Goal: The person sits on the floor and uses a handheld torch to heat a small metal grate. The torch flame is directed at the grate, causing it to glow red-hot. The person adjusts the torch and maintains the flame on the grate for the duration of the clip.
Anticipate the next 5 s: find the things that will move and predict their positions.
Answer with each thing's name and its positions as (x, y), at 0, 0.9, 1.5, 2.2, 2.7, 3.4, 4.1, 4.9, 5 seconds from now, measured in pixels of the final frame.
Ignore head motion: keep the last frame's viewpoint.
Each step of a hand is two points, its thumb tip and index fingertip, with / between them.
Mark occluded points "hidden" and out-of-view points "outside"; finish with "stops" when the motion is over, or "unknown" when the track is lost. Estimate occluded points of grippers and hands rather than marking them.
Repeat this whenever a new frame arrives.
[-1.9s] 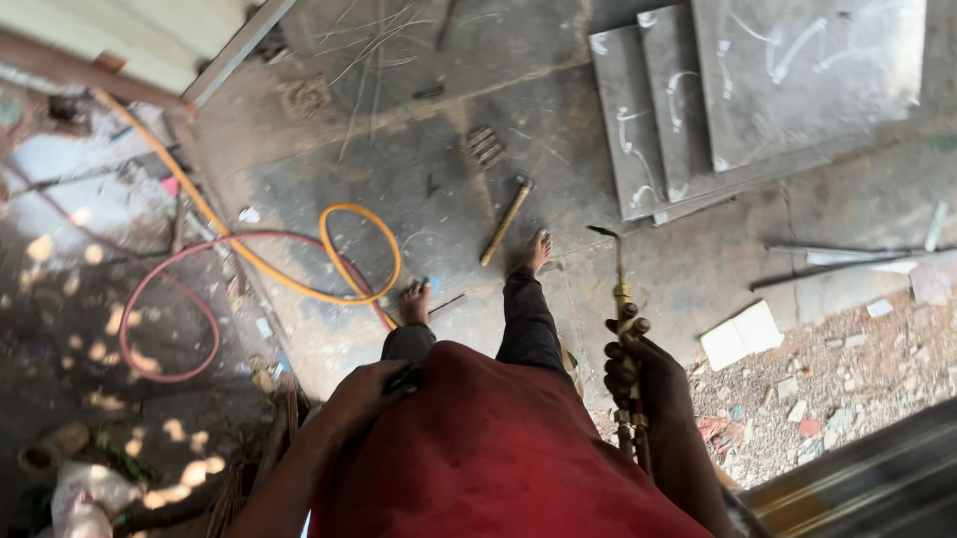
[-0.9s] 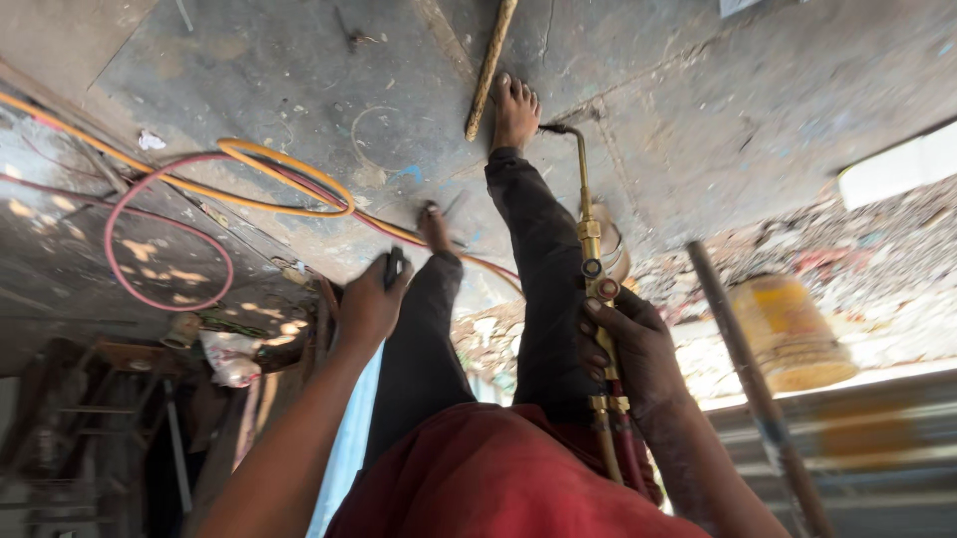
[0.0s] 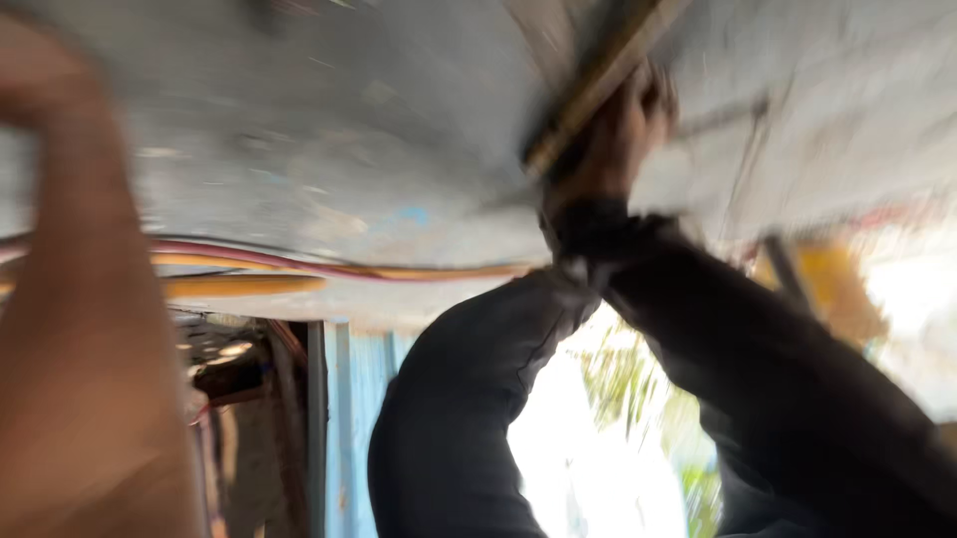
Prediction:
brass gas torch with hoses: hidden outside outside outside (577, 215) outside outside outside outside
metal spark lighter: hidden hidden hidden hidden (482, 174) outside outside outside outside
right hand: (792, 352)/(796, 352) outside outside outside (556, 247)/(601, 199) outside (928, 348)/outside outside outside

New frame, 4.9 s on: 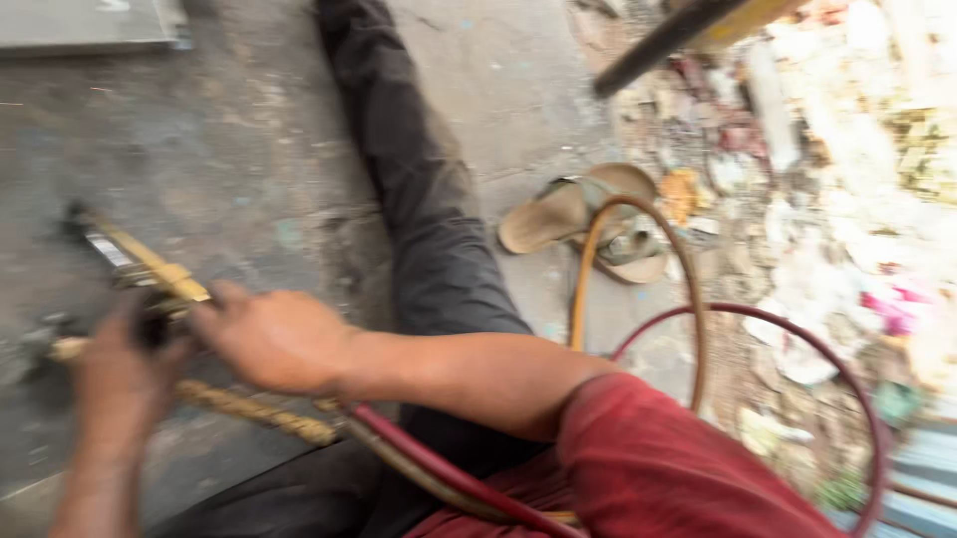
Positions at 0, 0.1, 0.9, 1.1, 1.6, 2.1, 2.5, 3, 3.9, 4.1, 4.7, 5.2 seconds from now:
brass gas torch with hoses: (176, 284) (197, 272) (228, 295) (213, 290) (212, 291) (93, 322) outside outside (62, 473) (111, 469) (129, 458) (141, 453)
metal spark lighter: (126, 269) (161, 269) (168, 259) (172, 242) (171, 253) (51, 334) stops
left hand: (201, 332)/(169, 295) (230, 329)/(195, 291) (264, 311)/(221, 278) (259, 308)/(226, 276) (254, 290)/(225, 268) (125, 370)/(10, 350) (44, 450)/outside outside (110, 475)/outside (153, 481)/outside (162, 481)/(160, 432) (159, 460)/(167, 421)
right hand: (230, 338)/(214, 314) (251, 323)/(232, 303) (254, 333)/(260, 310) (243, 332)/(250, 307) (237, 328)/(240, 304) (150, 358)/(153, 319) (75, 513)/(51, 475) outside (124, 494)/(106, 453) (171, 489)/(151, 451) (186, 495)/(154, 468) (193, 492)/(163, 463)

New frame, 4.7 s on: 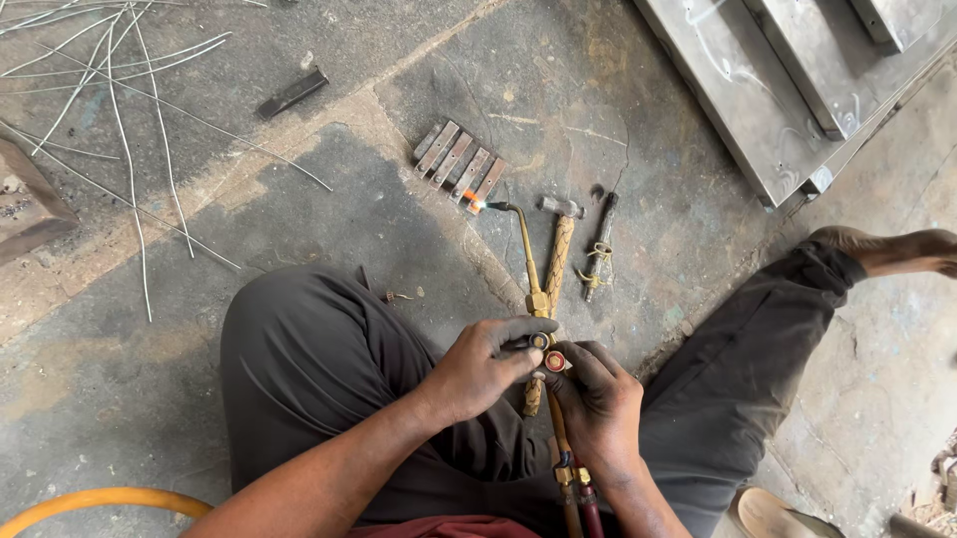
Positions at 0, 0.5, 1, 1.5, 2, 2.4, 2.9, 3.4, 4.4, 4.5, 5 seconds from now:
right hand: (539, 371)/(549, 345) (538, 372)/(549, 346) (535, 372)/(547, 346) (537, 372)/(550, 348) (536, 371)/(550, 347) (577, 369)/(557, 353) (562, 370)/(535, 381) (567, 365)/(531, 375) (570, 366)/(542, 378) stops

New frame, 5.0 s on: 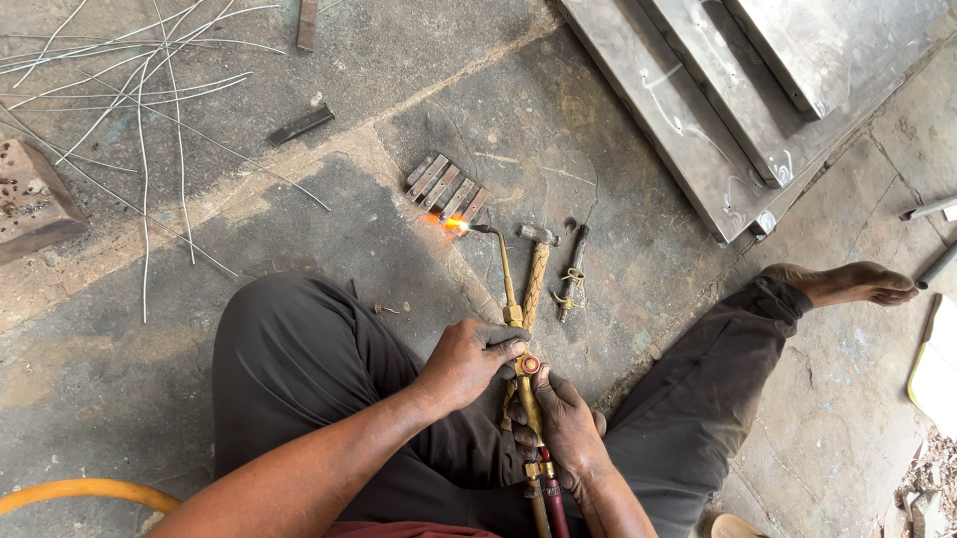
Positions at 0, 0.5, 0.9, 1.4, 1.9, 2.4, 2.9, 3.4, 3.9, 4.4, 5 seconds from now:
right hand: (545, 369)/(518, 381) (549, 370)/(518, 380) (544, 371)/(518, 387) (560, 387)/(516, 386) (532, 375)/(502, 383) stops

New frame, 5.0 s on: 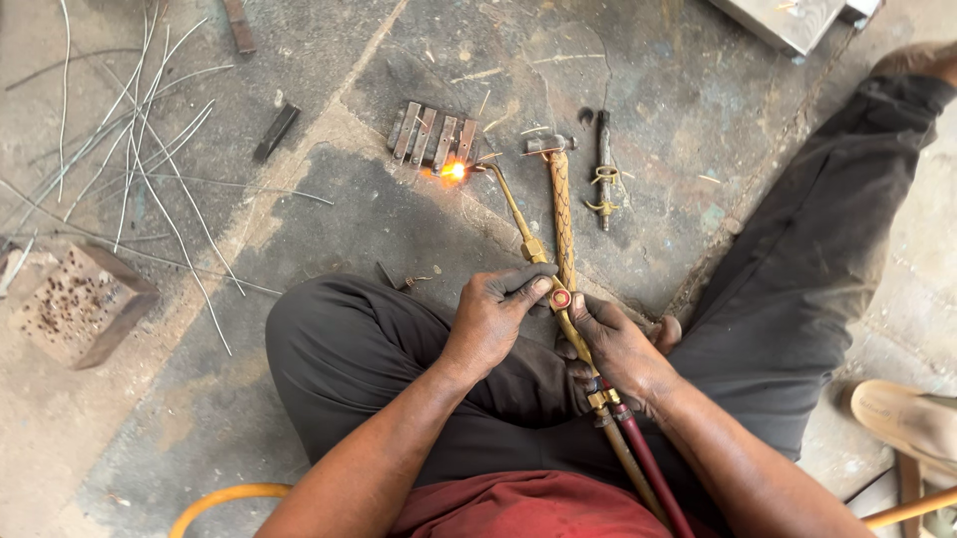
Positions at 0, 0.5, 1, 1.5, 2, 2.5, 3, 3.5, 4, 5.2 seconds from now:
right hand: (576, 301)/(550, 315) (585, 299)/(559, 315) (584, 294)/(564, 314) (584, 292)/(564, 313) (583, 291)/(563, 314) (585, 288)/(563, 307) stops

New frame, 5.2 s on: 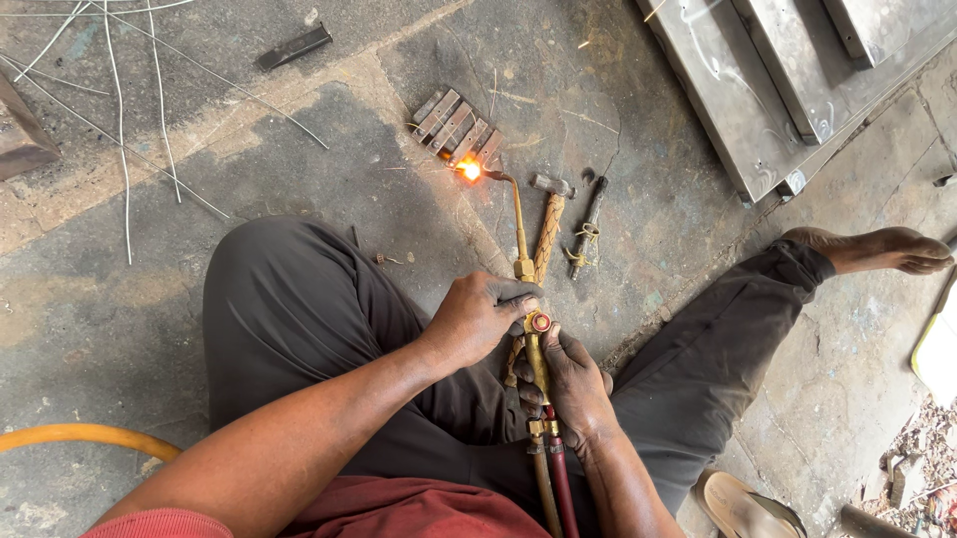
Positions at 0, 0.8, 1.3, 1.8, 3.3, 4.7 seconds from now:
left hand: (533, 303)/(536, 296) (535, 305)/(539, 298) (539, 305)/(542, 297) (541, 304)/(542, 296) (530, 296)/(537, 286) (513, 291)/(523, 305)
right hand: (553, 324)/(526, 336) (556, 327)/(525, 338) (556, 326)/(527, 337) (558, 325)/(530, 336) (550, 325)/(532, 329) (532, 322)/(522, 343)

